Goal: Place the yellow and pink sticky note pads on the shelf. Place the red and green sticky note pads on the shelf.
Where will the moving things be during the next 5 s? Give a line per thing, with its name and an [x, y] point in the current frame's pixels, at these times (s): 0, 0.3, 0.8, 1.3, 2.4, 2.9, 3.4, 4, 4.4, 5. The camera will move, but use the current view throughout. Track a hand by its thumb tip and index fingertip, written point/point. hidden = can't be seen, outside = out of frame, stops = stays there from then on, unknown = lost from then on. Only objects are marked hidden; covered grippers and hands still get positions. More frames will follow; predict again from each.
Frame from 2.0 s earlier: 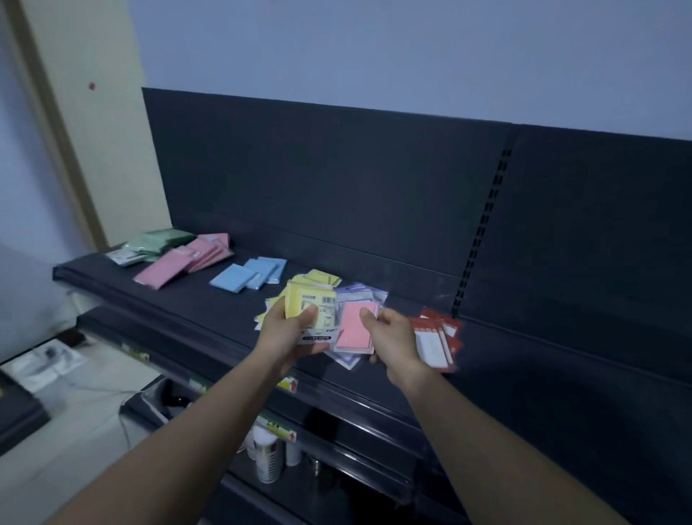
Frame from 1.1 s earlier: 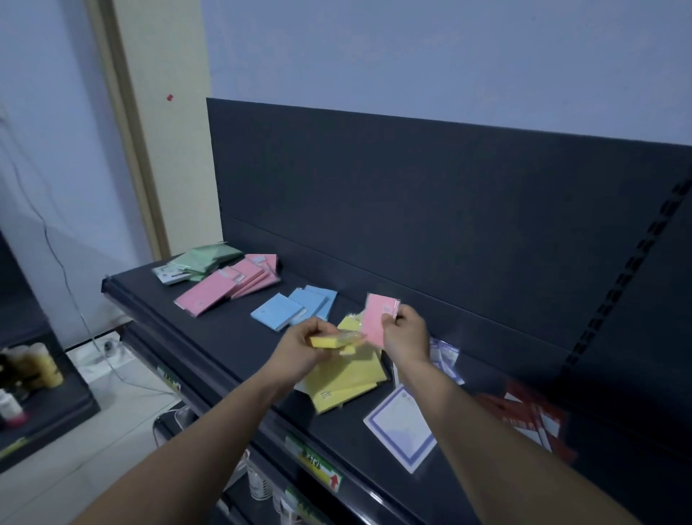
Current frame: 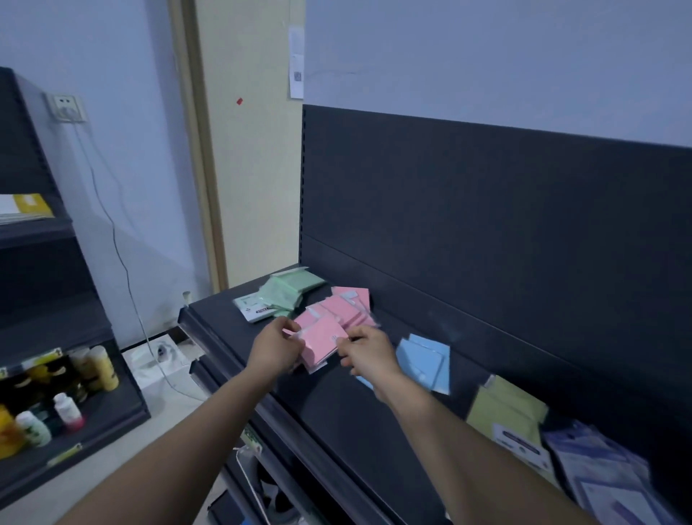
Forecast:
rectangular pink sticky note pad: [321, 340] [308, 332] [306, 330] stops
left hand: [298, 342]/[299, 334] [295, 344]/[296, 327] [339, 323]/[345, 306] [516, 405]/[523, 383] unknown
right hand: [337, 341]/[340, 337] [310, 334]/[320, 329] [373, 335]/[382, 328] [630, 467]/[639, 443] unknown

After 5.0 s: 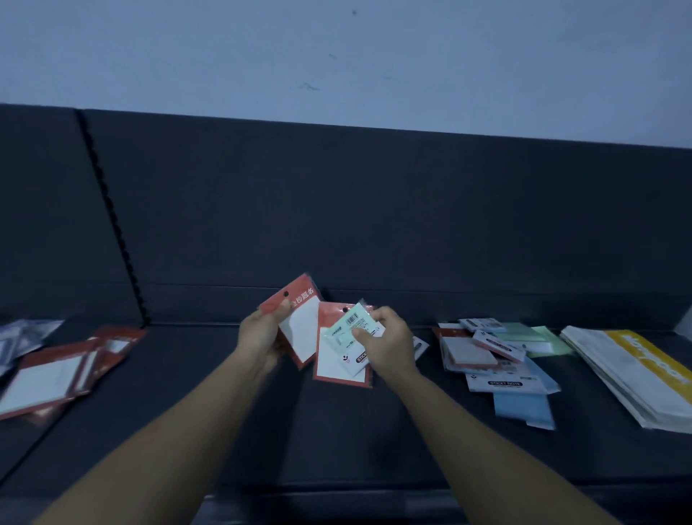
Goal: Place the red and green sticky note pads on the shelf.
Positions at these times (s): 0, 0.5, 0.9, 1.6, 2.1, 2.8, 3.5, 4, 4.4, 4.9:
red-bordered note pack: [298, 319] [171, 324] [63, 335] [12, 406] [12, 406] hidden hidden hidden hidden hidden
red-bordered note pack: [338, 349] [216, 343] [111, 345] [81, 365] [70, 367] [96, 358] stops
small green sticky note pack: [354, 337] [231, 326] [101, 315] [45, 319] [35, 320] outside outside outside outside outside
left hand: [293, 302]/[294, 305] [166, 308]/[177, 311] [57, 313]/[72, 313] [49, 347]/[63, 328] [4, 373]/[26, 345] outside outside outside outside outside
right hand: [357, 331]/[366, 329] [243, 317]/[247, 312] [130, 305]/[128, 303] [79, 311]/[87, 309] [59, 310]/[64, 315] outside outside outside outside outside

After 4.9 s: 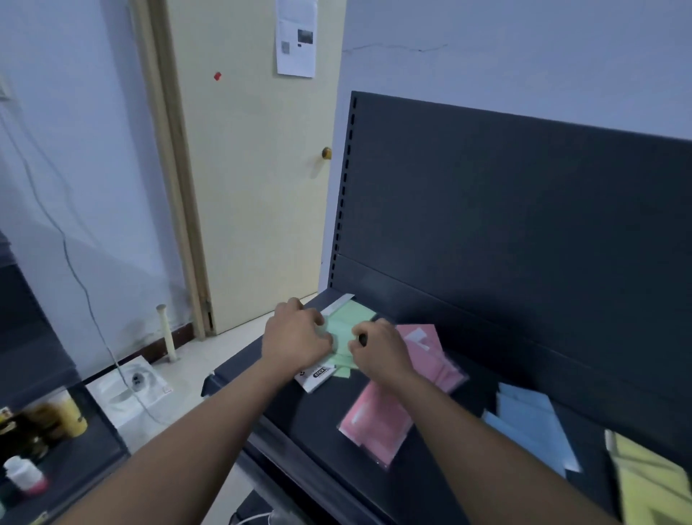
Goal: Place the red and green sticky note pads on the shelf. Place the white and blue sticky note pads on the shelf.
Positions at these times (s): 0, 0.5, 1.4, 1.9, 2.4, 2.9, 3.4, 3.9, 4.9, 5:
left hand: [329, 330]/[323, 316] [440, 354]/[439, 336] outside outside unknown
right hand: [357, 342]/[355, 337] [501, 379]/[506, 360] outside unknown

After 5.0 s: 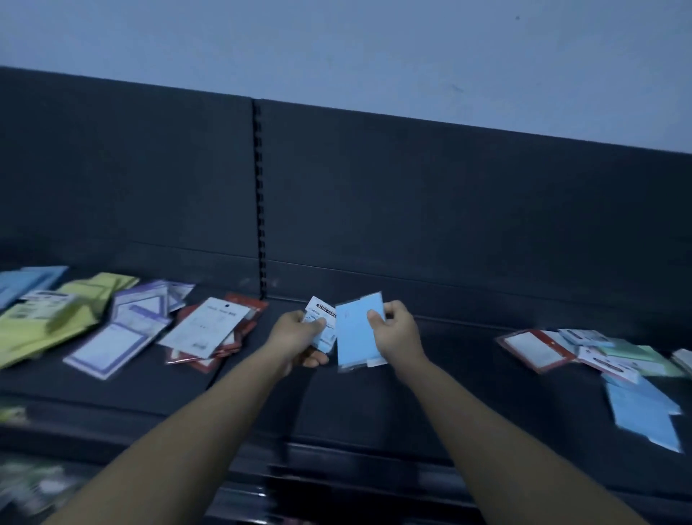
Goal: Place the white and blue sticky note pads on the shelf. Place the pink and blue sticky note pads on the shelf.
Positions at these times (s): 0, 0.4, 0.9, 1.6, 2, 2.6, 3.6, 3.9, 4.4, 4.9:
small white and blue sticky note pack: [321, 324] [195, 308] [22, 311] outside outside hidden hidden hidden hidden hidden
large blue sticky note pad: [360, 330] [239, 321] [45, 316] outside outside outside hidden hidden hidden hidden
left hand: [321, 322]/[323, 327] [195, 317]/[196, 313] [21, 339]/[11, 325] outside outside outside [279, 353]/[286, 331] [386, 376]/[390, 355] [512, 371]/[513, 354] [589, 374]/[583, 349]
right hand: [373, 311]/[375, 317] [254, 300]/[257, 301] [70, 288]/[61, 293] outside outside outside [336, 381]/[358, 354] [447, 419]/[469, 390] [583, 415]/[598, 398] [618, 403]/[651, 391]

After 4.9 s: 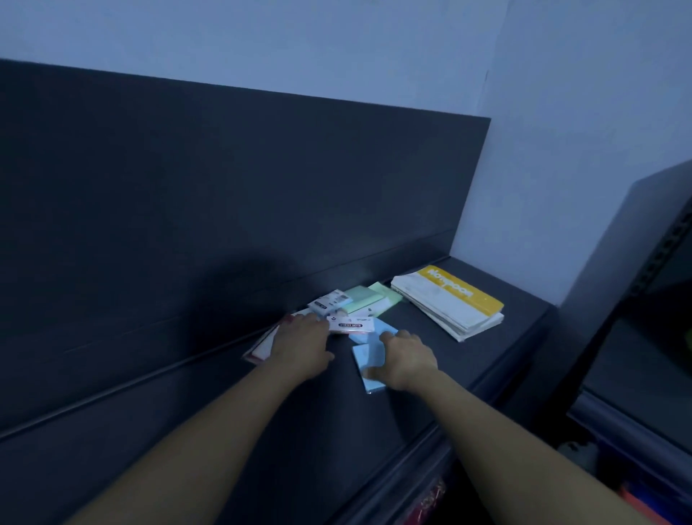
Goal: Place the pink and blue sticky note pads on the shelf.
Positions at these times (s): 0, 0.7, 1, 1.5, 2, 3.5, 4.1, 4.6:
square pink sticky note pad: [350, 325] [356, 311] [349, 302] [299, 302] [180, 350] hidden hidden hidden
blue sticky note pad: [376, 332] [372, 325] [367, 328] [343, 325] [240, 366] hidden hidden hidden
small blue sticky note pack: [330, 302] [348, 298] [352, 287] [289, 326] [164, 405] hidden hidden hidden
left hand: [334, 351]/[325, 324] [353, 314]/[342, 296] [335, 304]/[336, 300] [273, 305]/[284, 298] [143, 346]/[144, 390] unknown
right hand: [362, 369]/[381, 337] [360, 340]/[384, 315] [365, 324]/[374, 325] [350, 320]/[353, 315] [254, 342]/[256, 342] unknown

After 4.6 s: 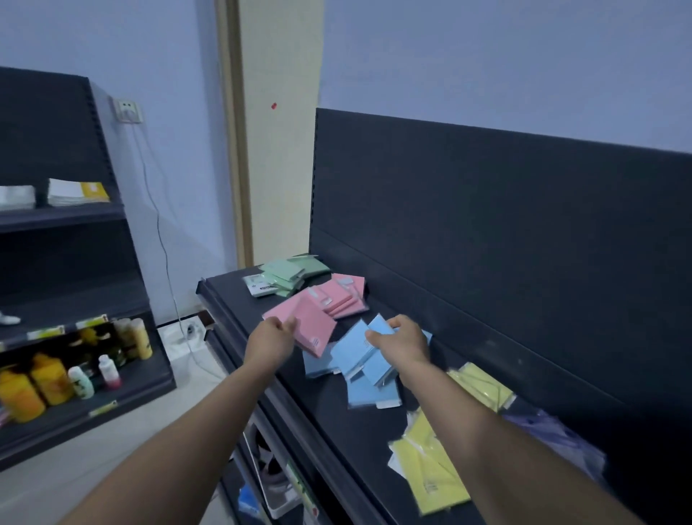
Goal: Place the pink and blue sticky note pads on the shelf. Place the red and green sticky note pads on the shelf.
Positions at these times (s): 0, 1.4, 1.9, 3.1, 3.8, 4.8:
square pink sticky note pad: [308, 324] [322, 290] [322, 290] hidden hidden hidden
small blue sticky note pack: [354, 347] [346, 332] [346, 332] hidden hidden hidden
left hand: [290, 314]/[288, 337] [377, 312]/[387, 304] [559, 421]/[564, 403] unknown
right hand: [368, 331]/[382, 332] [410, 342]/[423, 330] [654, 518]/[683, 493] unknown

